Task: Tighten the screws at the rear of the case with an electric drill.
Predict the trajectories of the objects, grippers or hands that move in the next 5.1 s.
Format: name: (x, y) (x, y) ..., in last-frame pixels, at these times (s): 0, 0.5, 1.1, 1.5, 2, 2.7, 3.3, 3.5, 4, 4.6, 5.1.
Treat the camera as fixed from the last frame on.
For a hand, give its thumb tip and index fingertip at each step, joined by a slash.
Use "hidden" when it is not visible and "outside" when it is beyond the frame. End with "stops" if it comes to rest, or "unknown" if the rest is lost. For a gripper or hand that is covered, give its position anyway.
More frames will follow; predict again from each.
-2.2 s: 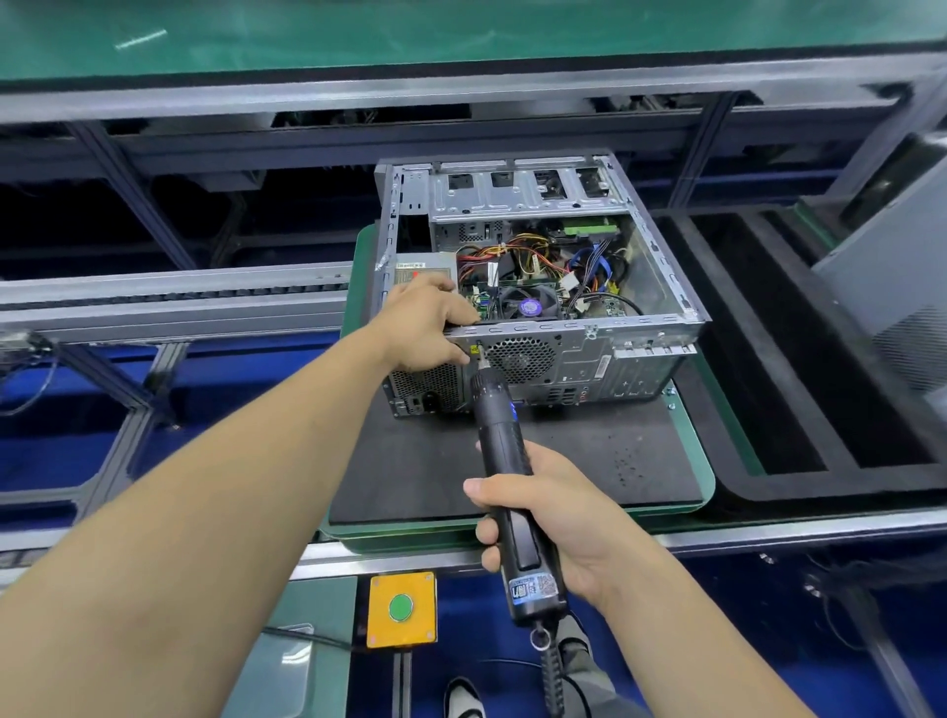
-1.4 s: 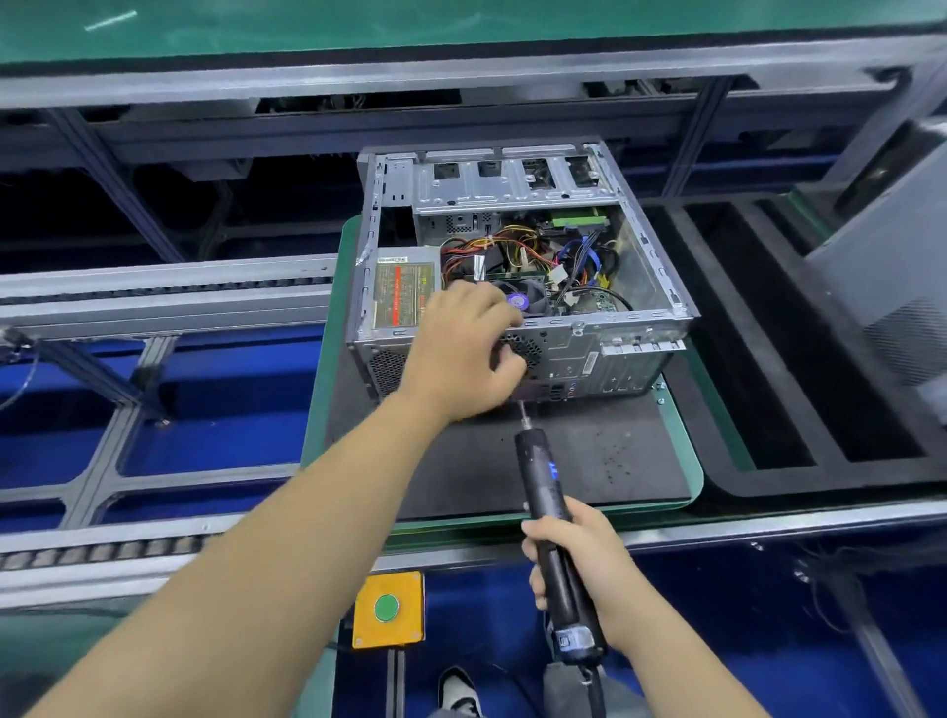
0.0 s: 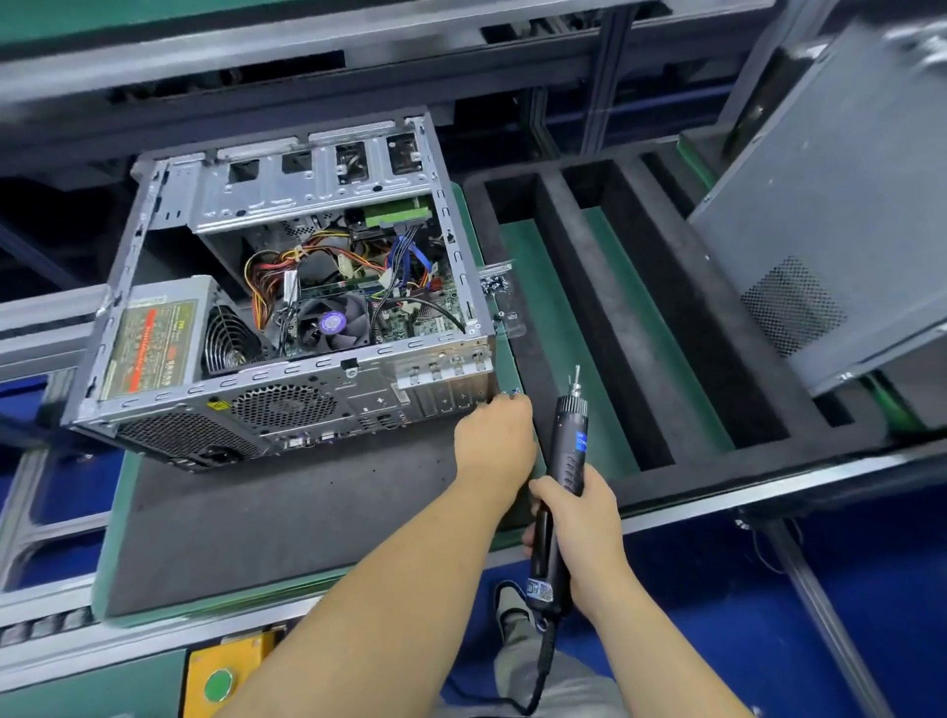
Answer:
black electric screwdriver: (559, 500) (450, 560) (331, 618) (322, 623) (300, 650) (296, 638) (278, 607) (271, 605) (285, 599) stops
small metal screw: hidden hidden (224, 506) (215, 505) (204, 513) (221, 499) (257, 466) (256, 462) (225, 470) stops
left hand: (504, 425)/(515, 418) (400, 463)/(404, 474) (224, 509)/(215, 511) (210, 512)/(201, 520) (205, 511)/(184, 527) (247, 492)/(249, 492) (284, 463)/(300, 460) (286, 465)/(298, 459) (202, 481)/(209, 488) (205, 499)/(181, 467) (212, 497)/(189, 463)
right hand: (530, 491)/(542, 486) (417, 555)/(429, 537) (306, 644)/(308, 606) (293, 648)/(299, 610) (265, 680)/(273, 635) (255, 655)/(275, 623) (208, 633)/(260, 578) (191, 640)/(257, 562) (218, 629)/(279, 547) (232, 628)/(274, 551) (238, 625)/(276, 549)

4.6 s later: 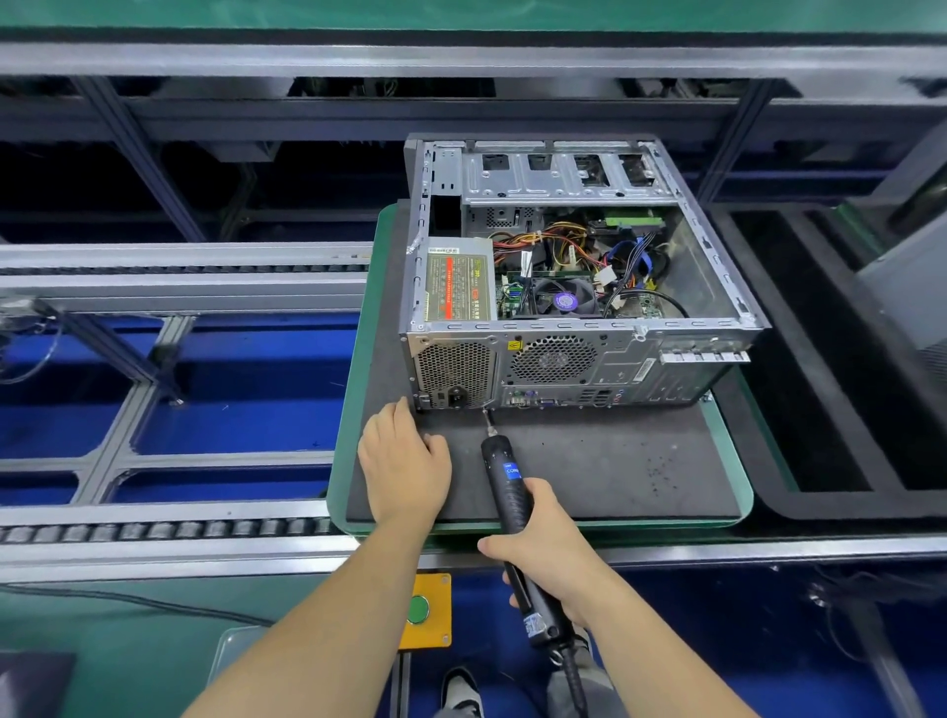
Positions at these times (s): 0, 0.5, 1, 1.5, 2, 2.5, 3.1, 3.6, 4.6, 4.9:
black electric screwdriver: (519, 536) (518, 534) (505, 535) (500, 534) (501, 533) (536, 549) (772, 506) (794, 462) (662, 533) (570, 561)
left hand: (425, 436)/(403, 404) (430, 436)/(409, 402) (371, 352)/(365, 323) (500, 269)/(479, 249) (502, 270)/(479, 260) (498, 253)/(483, 243) (700, 434)/(703, 438) (695, 411)/(699, 403) (573, 425)/(568, 411) (507, 420)/(507, 414)
right hand: (478, 548)/(505, 491) (480, 547)/(505, 490) (462, 558)/(502, 479) (462, 555)/(496, 473) (469, 554)/(498, 468) (510, 543)/(523, 507) (745, 489)/(769, 467) (766, 451)/(775, 421) (616, 543)/(647, 487) (537, 589)/(547, 501)

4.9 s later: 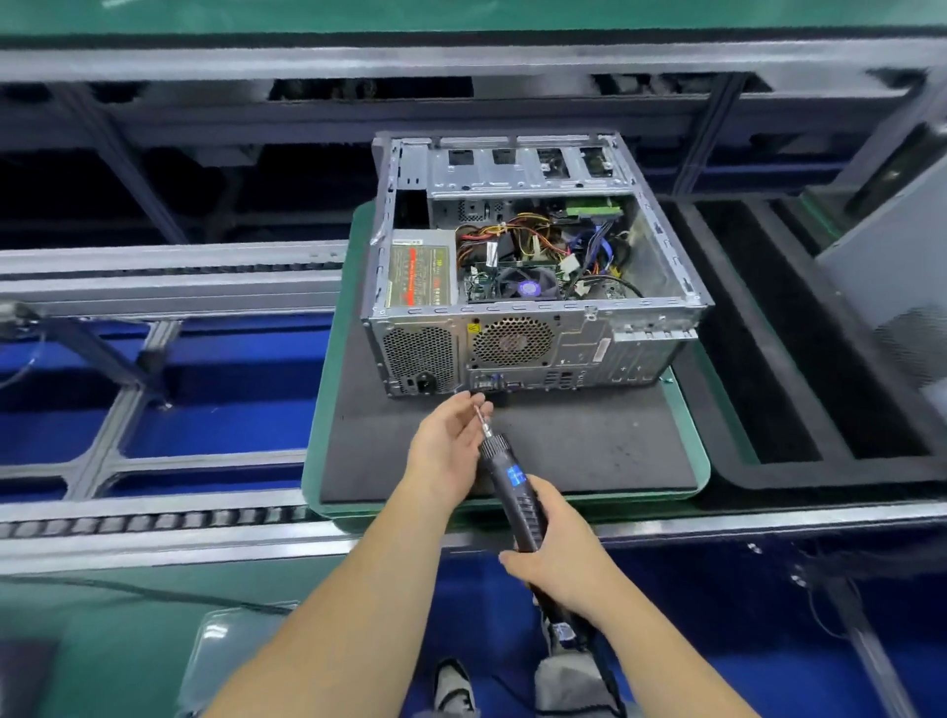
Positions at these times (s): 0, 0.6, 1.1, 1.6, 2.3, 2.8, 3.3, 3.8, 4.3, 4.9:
black electric screwdriver: (530, 533) (503, 533) (501, 540) (494, 530) (494, 523) (488, 483) (482, 474) (467, 484) (468, 483) (462, 478)
small metal screw: (475, 406) (443, 404) (440, 405) (444, 386) (444, 373) (456, 335) (452, 333) (446, 325) stops
left hand: (472, 403)/(472, 398) (443, 404)/(444, 401) (440, 407)/(437, 400) (447, 386)/(441, 370) (450, 372)/(445, 367) (464, 334)/(467, 337) (459, 335)/(464, 338) (428, 222)/(426, 211) (472, 276)/(457, 231) (467, 271)/(460, 235)
right hand: (497, 559)/(508, 478) (473, 563)/(475, 479) (467, 572)/(472, 482) (456, 561)/(459, 476) (451, 548)/(463, 461) (447, 502)/(461, 431) (437, 494)/(457, 427) (406, 482)/(447, 427) (407, 484)/(454, 408) (420, 489)/(440, 426)

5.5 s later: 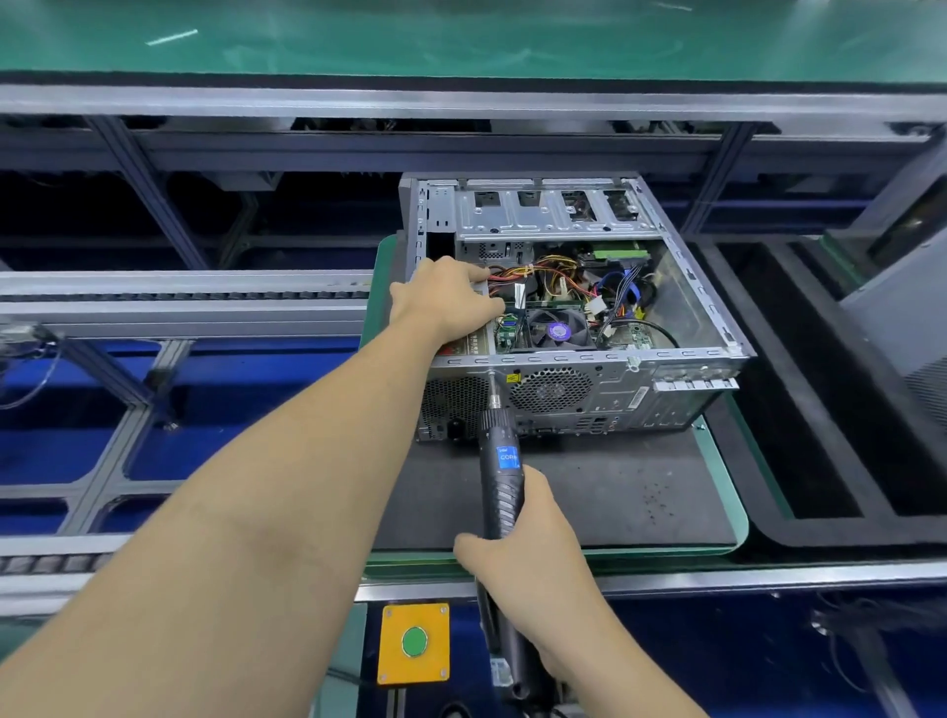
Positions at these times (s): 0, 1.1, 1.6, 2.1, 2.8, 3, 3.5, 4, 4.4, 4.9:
black electric screwdriver: (506, 540) (774, 532) (773, 515) (728, 524) (546, 564) (541, 563) (517, 571) (512, 587) (500, 585) (488, 586)
small metal screw: hidden hidden hidden hidden (471, 451) (464, 447) (454, 448) (434, 458) (426, 444) (427, 446)
left hand: (498, 299)/(492, 275) (694, 468)/(701, 458) (704, 442)/(705, 449) (651, 462)/(662, 472) (473, 452)/(481, 446) (466, 450)/(474, 444) (457, 446)/(462, 449) (445, 454)/(444, 453) (431, 439)/(437, 435) (434, 444)/(440, 440)
right hand: (463, 542)/(484, 490) (743, 513)/(759, 502) (744, 508)/(757, 483) (692, 512)/(727, 479) (537, 590)/(521, 516) (531, 590)/(516, 512) (507, 596)/(496, 526) (487, 606)/(467, 531) (472, 600)/(457, 522) (457, 597)/(449, 532)

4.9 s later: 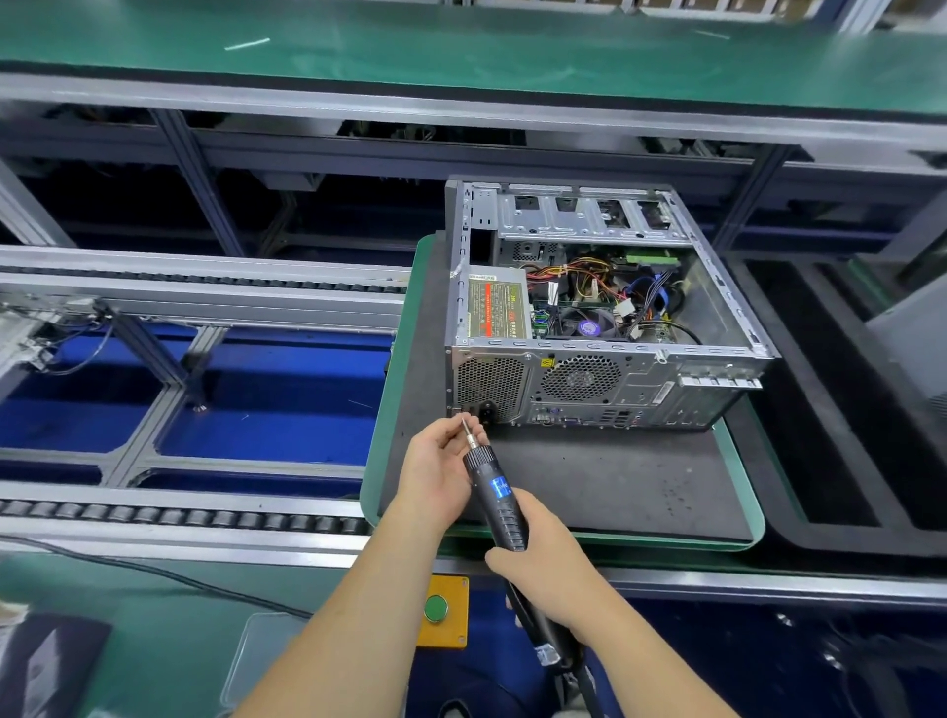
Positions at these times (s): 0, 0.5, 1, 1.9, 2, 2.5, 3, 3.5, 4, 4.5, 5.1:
black electric screwdriver: (516, 551) (510, 552) (491, 541) (473, 538) (472, 538) (472, 538) (465, 544) (458, 547) (455, 548) (527, 560) (791, 536)
left hand: (469, 422)/(475, 419) (465, 422)/(472, 422) (465, 422)/(472, 425) (449, 429)/(477, 429) (449, 430)/(478, 429) (420, 421)/(424, 410) (531, 274)/(496, 292) (534, 279)/(491, 292) (534, 278)/(491, 288) (522, 265)/(497, 282) (736, 467)/(728, 469)
right hand: (487, 558)/(482, 498) (484, 562)/(479, 500) (438, 558)/(462, 490) (436, 557)/(448, 492) (434, 555)/(447, 492) (428, 555)/(452, 485) (422, 549)/(451, 483) (420, 550)/(456, 479) (423, 555)/(452, 486) (500, 539)/(516, 506) (764, 515)/(784, 492)

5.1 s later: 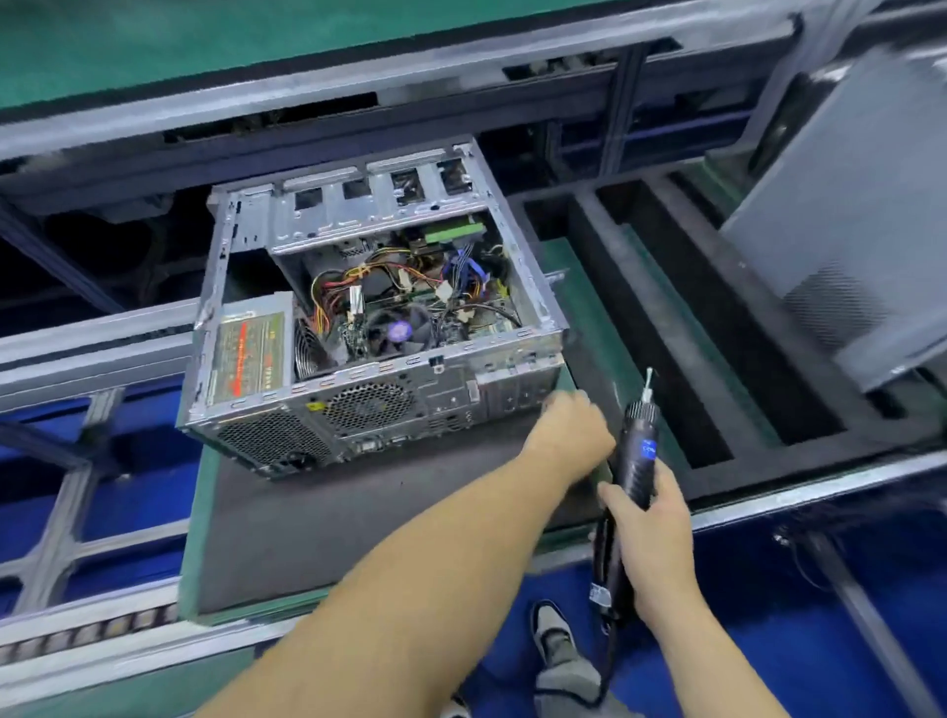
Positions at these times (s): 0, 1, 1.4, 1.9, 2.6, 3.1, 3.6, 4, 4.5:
black electric screwdriver: (624, 506) (614, 459) (412, 543) (366, 582) (346, 634) (271, 626) (248, 622) (237, 622) (227, 624)
small metal screw: hidden hidden hidden (284, 472) (255, 492) (206, 451) (207, 438) stops
left hand: (579, 438)/(578, 437) (540, 450)/(557, 447) (310, 459)/(315, 451) (280, 469)/(287, 463) (258, 490)/(265, 481) (239, 445)/(257, 444) (239, 428)/(260, 431) stops
right hand: (599, 489)/(614, 460) (585, 446)/(609, 419) (389, 567)/(382, 494) (356, 605)/(327, 540) (309, 658)/(298, 580) (209, 664)/(231, 554) (168, 670)/(210, 551) (165, 664)/(203, 550) (145, 666)/(189, 553)

